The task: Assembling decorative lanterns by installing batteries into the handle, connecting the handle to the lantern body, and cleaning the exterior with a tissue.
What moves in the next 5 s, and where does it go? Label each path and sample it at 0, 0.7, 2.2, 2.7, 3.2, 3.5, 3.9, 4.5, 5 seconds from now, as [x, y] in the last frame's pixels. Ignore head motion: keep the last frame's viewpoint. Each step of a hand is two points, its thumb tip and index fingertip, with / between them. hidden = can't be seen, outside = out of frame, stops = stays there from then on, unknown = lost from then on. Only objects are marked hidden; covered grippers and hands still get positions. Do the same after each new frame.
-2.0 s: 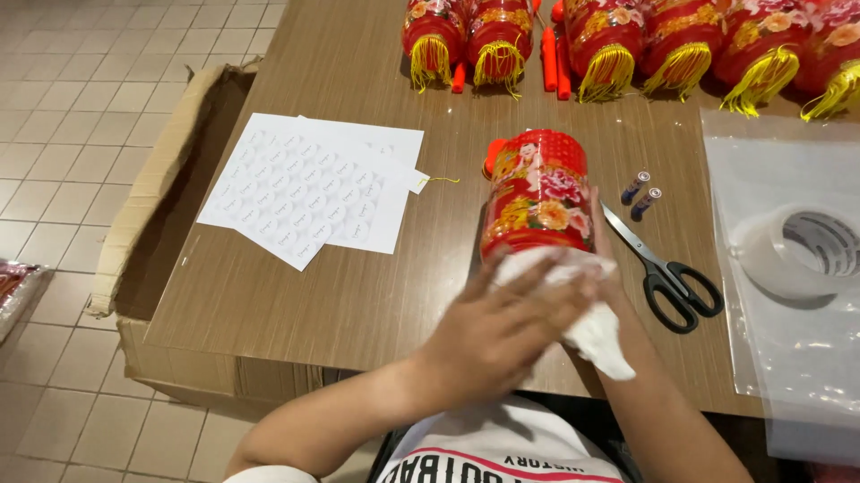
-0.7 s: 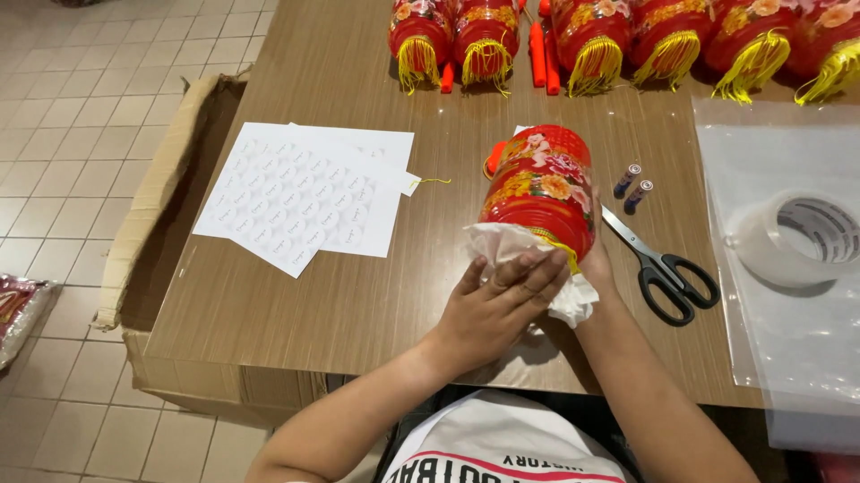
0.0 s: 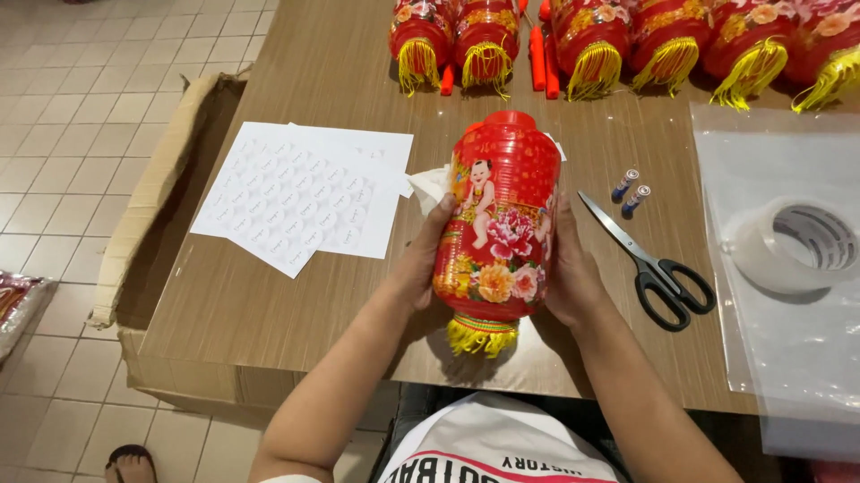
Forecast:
red floral lantern with yellow tassel: [497, 225] [516, 228] [500, 239] [532, 241] [527, 235] [523, 251] [571, 263] [578, 243] [578, 262]
crumpled white tissue: [430, 188] [441, 155] [468, 150] [497, 164] [433, 197] [442, 176] [389, 152] [444, 226] [424, 193]
red stick handle: hidden hidden hidden hidden hidden hidden hidden [439, 294] [384, 281]
red heart-shaped connector on string: hidden hidden hidden hidden hidden hidden [480, 190] [467, 175] [473, 194]
left hand: [457, 199]/[493, 206] [472, 170]/[499, 169] [492, 202]/[471, 188] [500, 214]/[496, 174] [474, 217]/[476, 177] [470, 202]/[471, 168] [406, 164]/[435, 170] [452, 191]/[448, 211] [448, 189]/[431, 211]
right hand: [555, 192]/[514, 186] [575, 191]/[516, 180] [507, 270]/[535, 190] [506, 296]/[564, 211] [523, 290]/[579, 204] [533, 293]/[570, 205] [633, 278]/[587, 192] [633, 221]/[584, 199] [592, 253]/[599, 185]

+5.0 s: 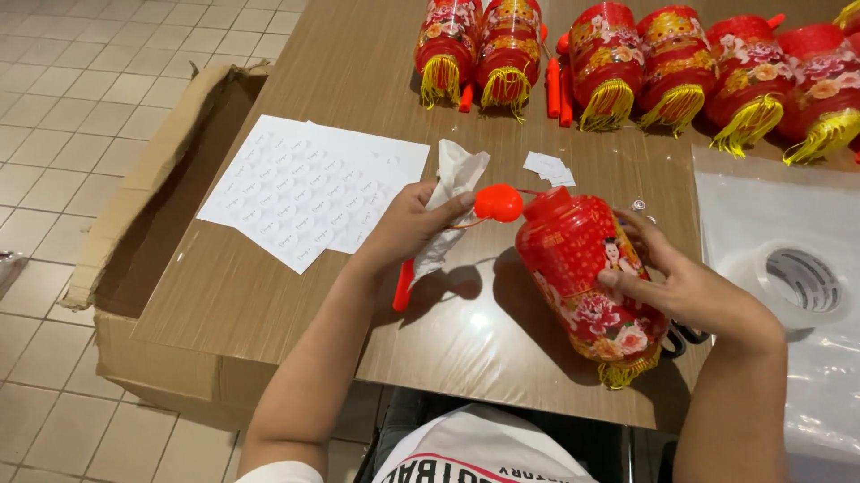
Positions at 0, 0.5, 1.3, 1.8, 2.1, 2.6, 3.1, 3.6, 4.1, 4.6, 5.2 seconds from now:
red floral lantern with yellow tassel: [591, 279] [576, 263] [586, 232] [586, 232] [586, 232] [571, 221] [582, 181] [587, 169] stops
crumpled white tissue: [449, 199] [475, 213] [480, 256] [498, 254] [481, 219] [399, 155] [486, 192] [528, 240] [501, 210] [517, 225] [480, 201]
red stick handle: [406, 279] [404, 285] [402, 296] stops
red heart-shaped connector on string: [499, 204] hidden hidden hidden [495, 261] [466, 261] [501, 242] [508, 242] [515, 242] [520, 248] [517, 233]
left hand: [473, 197]/[453, 217] [491, 254]/[471, 257] [498, 298]/[506, 250] [510, 293]/[524, 247] [499, 237]/[502, 254] [407, 135]/[409, 148] [476, 197]/[482, 198] [520, 247]/[518, 242] [502, 220]/[500, 216] [509, 246]/[512, 233] [482, 212]/[477, 209]
right hand: [608, 271]/[613, 208] [526, 261]/[479, 250] [510, 265]/[494, 244] [546, 242]/[507, 242] [495, 267]/[491, 230] [458, 263]/[452, 228] [482, 264]/[498, 210] [497, 269]/[514, 227] [495, 257]/[523, 223] [528, 232]/[524, 218] [530, 226]/[523, 216]

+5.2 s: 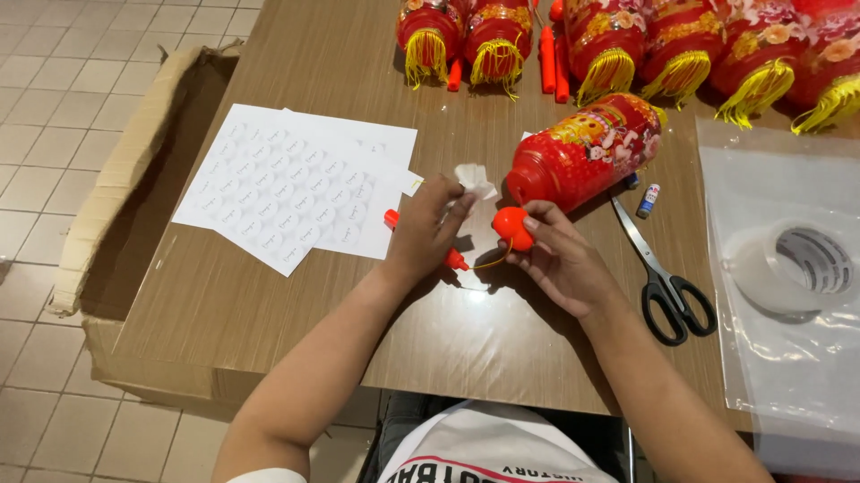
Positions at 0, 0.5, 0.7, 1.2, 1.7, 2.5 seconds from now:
crumpled white tissue: [473, 195] [475, 207] [477, 222] [463, 244] [496, 223] [449, 203]
red stick handle: [427, 243] [427, 243] [476, 254] [467, 264] [500, 246] [482, 233]
red heart-shaped connector on string: [513, 228] [516, 232] [538, 235] [535, 239] hidden hidden
left hand: [476, 207]/[470, 203] [475, 213]/[467, 213] [470, 247]/[463, 217] [457, 277]/[462, 254] [480, 248]/[488, 219] [410, 166]/[437, 220]
right hand: [527, 221]/[520, 209] [530, 225]/[527, 216] [530, 226]/[542, 214] [511, 254]/[527, 228] [494, 271]/[502, 243] [503, 259]/[510, 236]

